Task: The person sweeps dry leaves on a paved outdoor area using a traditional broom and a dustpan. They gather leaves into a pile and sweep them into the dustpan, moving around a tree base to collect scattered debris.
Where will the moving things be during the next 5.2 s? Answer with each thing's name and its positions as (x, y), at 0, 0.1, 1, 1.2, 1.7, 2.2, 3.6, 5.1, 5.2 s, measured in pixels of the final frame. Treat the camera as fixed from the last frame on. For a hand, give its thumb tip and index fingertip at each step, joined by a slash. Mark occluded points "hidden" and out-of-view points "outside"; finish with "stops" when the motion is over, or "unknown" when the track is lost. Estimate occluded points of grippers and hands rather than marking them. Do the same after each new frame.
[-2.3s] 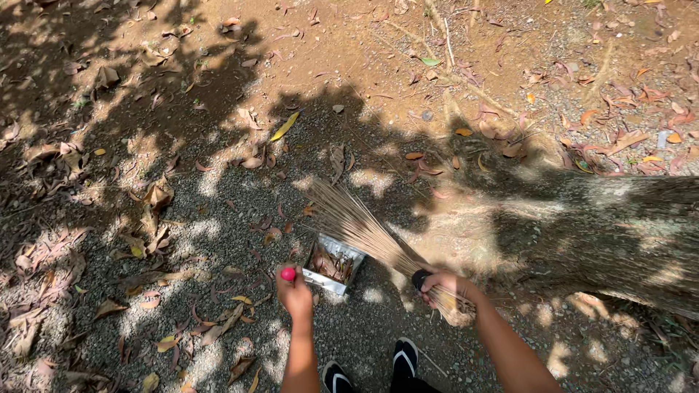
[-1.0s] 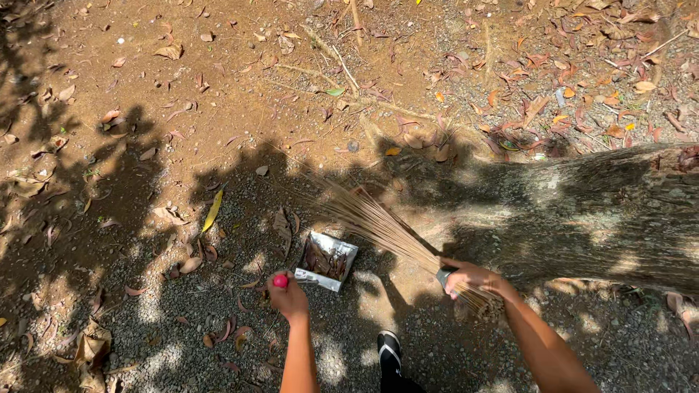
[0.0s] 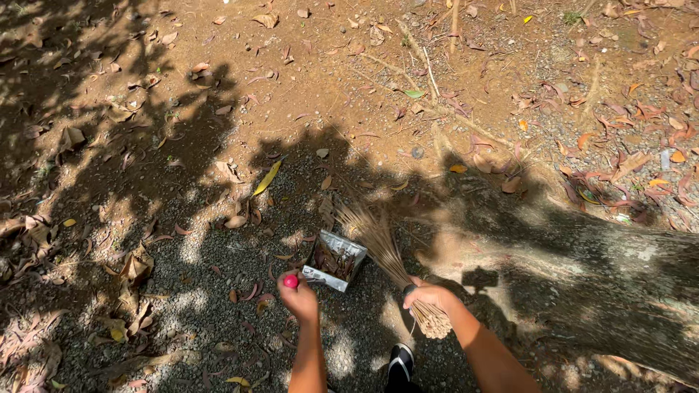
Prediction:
stick broom: (393, 267) (365, 280) (285, 297) (312, 286) (248, 278) (413, 215) (326, 193) (309, 167) (353, 165)
metal dustpan with red-tipped handle: (332, 262) (316, 278) (206, 324) (197, 326) (202, 312) (254, 243) (210, 226) (229, 173) (244, 165)
left hand: (300, 272)/(294, 271) (280, 277)/(278, 278) (180, 331)/(175, 333) (175, 335)/(169, 337) (170, 324)/(166, 325) (219, 253)/(213, 251) (182, 227)/(178, 226) (199, 184)/(193, 184) (212, 175)/(207, 175)
right hand: (404, 307)/(407, 277) (397, 319)/(390, 283) (311, 336)/(314, 303) (300, 319)/(311, 308) (270, 312)/(276, 281) (391, 228)/(395, 223) (339, 222)/(350, 199) (320, 197)/(329, 176) (347, 191)/(366, 176)

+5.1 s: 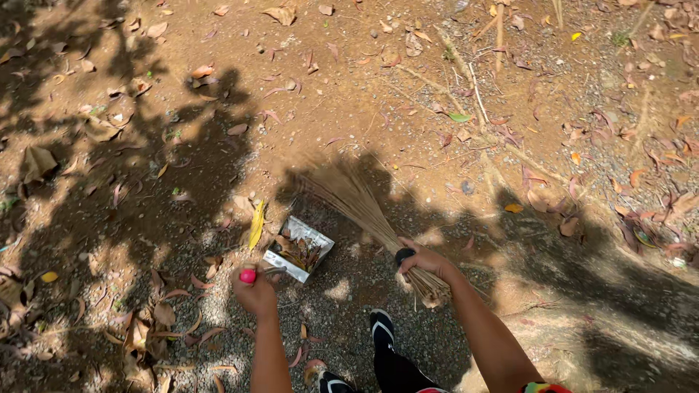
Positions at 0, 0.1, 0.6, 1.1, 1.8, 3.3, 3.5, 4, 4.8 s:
stick broom: (380, 229) (431, 226) (433, 219) (438, 220) (425, 188) (334, 181) (305, 150) (271, 207) (221, 239)
metal dustpan with red-tipped handle: (297, 249) (315, 238) (363, 206) (349, 184) (338, 147) (277, 164) (251, 179) (190, 226) (137, 274)
long yellow leaf: (257, 225) (257, 225) (257, 225) (257, 225) (257, 225) hidden hidden (238, 218) (190, 249)
left hand: (262, 267)/(256, 268) (278, 254)/(273, 255) (324, 215)/(317, 212) (322, 185)/(319, 180) (317, 148)/(315, 144) (259, 177)/(255, 175) (228, 190)/(223, 189) (168, 247)/(159, 243) (119, 297)/(114, 299)
right hand: (401, 270)/(401, 238) (431, 262)/(443, 236) (450, 257)/(453, 241) (415, 235)/(429, 231) (411, 202)/(419, 203) (355, 202)/(352, 184) (356, 180)/(349, 160) (285, 230)/(294, 212) (246, 254)/(251, 243)

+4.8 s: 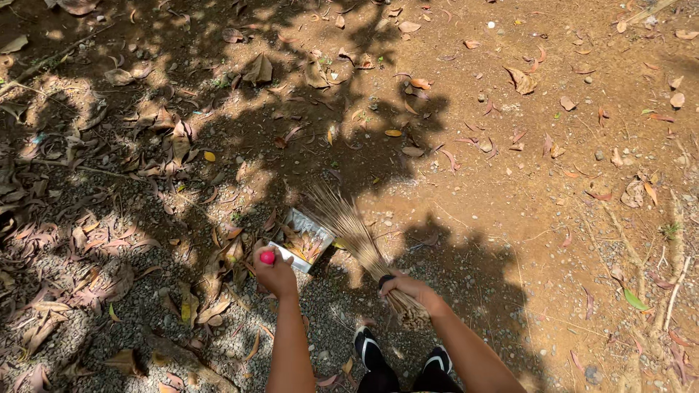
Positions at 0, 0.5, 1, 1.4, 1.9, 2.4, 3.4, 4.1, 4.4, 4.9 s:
stick broom: (366, 253) (440, 254) (433, 230) (410, 304) (419, 285) (321, 327) (454, 241) (452, 208) (506, 236) (473, 189)
metal dustpan with red-tipped handle: (300, 240) (324, 238) (345, 248) (324, 287) (264, 344) (251, 354) (305, 274) (344, 223) (355, 198) (394, 168)
long yellow leaf: (340, 243) (345, 249) (352, 254) (357, 259) (180, 315) (181, 288) stops
left hand: (277, 249)/(274, 248) (298, 242)/(294, 239) (305, 257)/(299, 254) (288, 303)/(283, 301) (231, 356)/(223, 357) (211, 366)/(203, 366) (270, 286)/(264, 286) (309, 225)/(303, 225) (319, 199)/(314, 198) (372, 160)/(369, 157)
right hand: (382, 288)/(382, 273) (417, 266)/(418, 272) (447, 270)/(447, 255) (397, 324)/(389, 315) (411, 325)/(420, 301) (360, 376)/(354, 338) (433, 260)/(463, 239) (459, 249)/(466, 229) (481, 235)/(492, 245) (480, 244)/(492, 226)

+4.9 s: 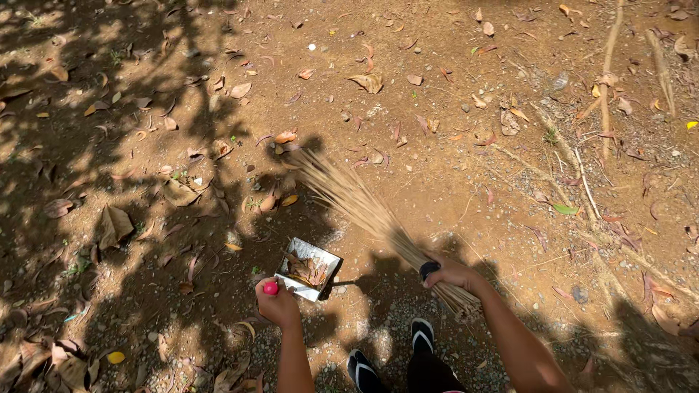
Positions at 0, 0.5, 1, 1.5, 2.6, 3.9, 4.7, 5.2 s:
stick broom: (388, 233) (486, 198) (502, 151) (370, 181) (331, 213) (308, 168) (311, 129) (362, 100)
metal dustpan with red-tipped handle: (306, 270) (355, 200) (365, 179) (335, 198) (220, 289) (224, 256) (255, 159) (260, 147)
left hand: (280, 280)/(275, 280) (324, 213)/(321, 207) (344, 190)/(340, 184) (314, 215)/(309, 210) (211, 307)/(205, 310) (206, 275)/(200, 277) (235, 175)/(229, 177) (241, 167)/(237, 169)
right hand: (427, 287)/(426, 252) (464, 214)/(464, 217) (499, 177)/(501, 166) (419, 198)/(404, 187) (333, 236)/(337, 232) (333, 192)/(327, 170) (360, 143)/(345, 131) (369, 126)/(374, 108)

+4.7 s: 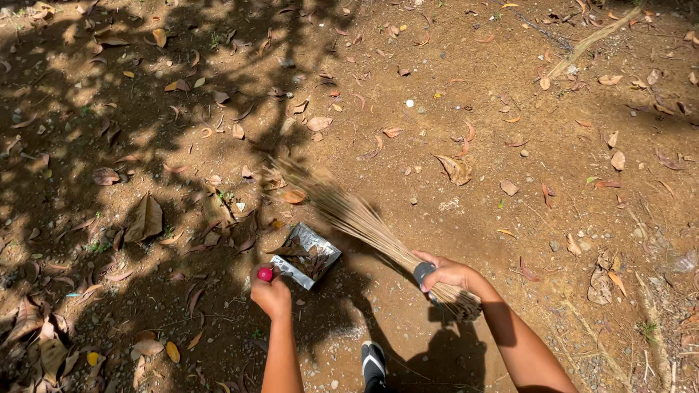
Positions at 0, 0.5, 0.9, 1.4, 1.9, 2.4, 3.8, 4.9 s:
stick broom: (377, 238) (446, 214) (360, 221) (274, 280) (293, 302) (290, 271) (342, 183) (219, 238)
metal dustpan with red-tipped handle: (304, 255) (314, 244) (293, 258) (224, 313) (177, 340) (165, 349) (251, 213) (155, 297)
left hand: (275, 268)/(269, 268) (285, 261)/(280, 262) (264, 277)/(259, 278) (196, 337)/(189, 339) (155, 358)/(147, 360) (144, 361)/(134, 366) (214, 238)/(207, 239) (127, 320)/(120, 325)
right hand: (426, 290)/(414, 253) (442, 252)/(455, 225) (403, 267)/(397, 235) (321, 313)/(314, 288) (286, 335)/(289, 331) (288, 313)/(294, 289) (334, 209)/(341, 197) (264, 243)/(254, 233)

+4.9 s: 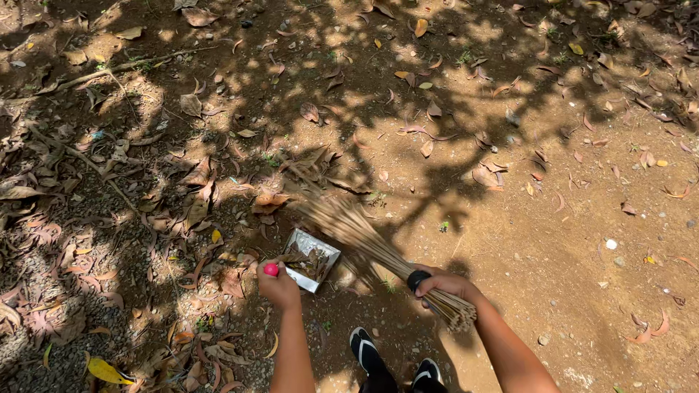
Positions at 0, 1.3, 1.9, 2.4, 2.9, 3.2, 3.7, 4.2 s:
stick broom: (382, 253) (544, 224) (497, 184) (519, 182) (431, 161) (418, 183) (368, 180) (316, 218)
metal dustpan with red-tipped handle: (308, 260) (351, 200) (410, 164) (415, 155) (362, 169) (310, 190) (254, 209) (242, 219)
left hand: (281, 263)/(275, 263) (314, 212)/(308, 211) (385, 165)/(382, 160) (383, 164)/(379, 161) (334, 178)/(328, 177) (289, 201)/(283, 201) (242, 217)/(235, 214) (223, 227)/(216, 226)
right hand: (420, 294)/(409, 269) (517, 227)/(512, 233) (530, 227)/(522, 207) (504, 202)/(506, 200) (470, 200)/(459, 178) (415, 207)/(420, 196) (399, 198)/(402, 188) (338, 235)/(336, 222)

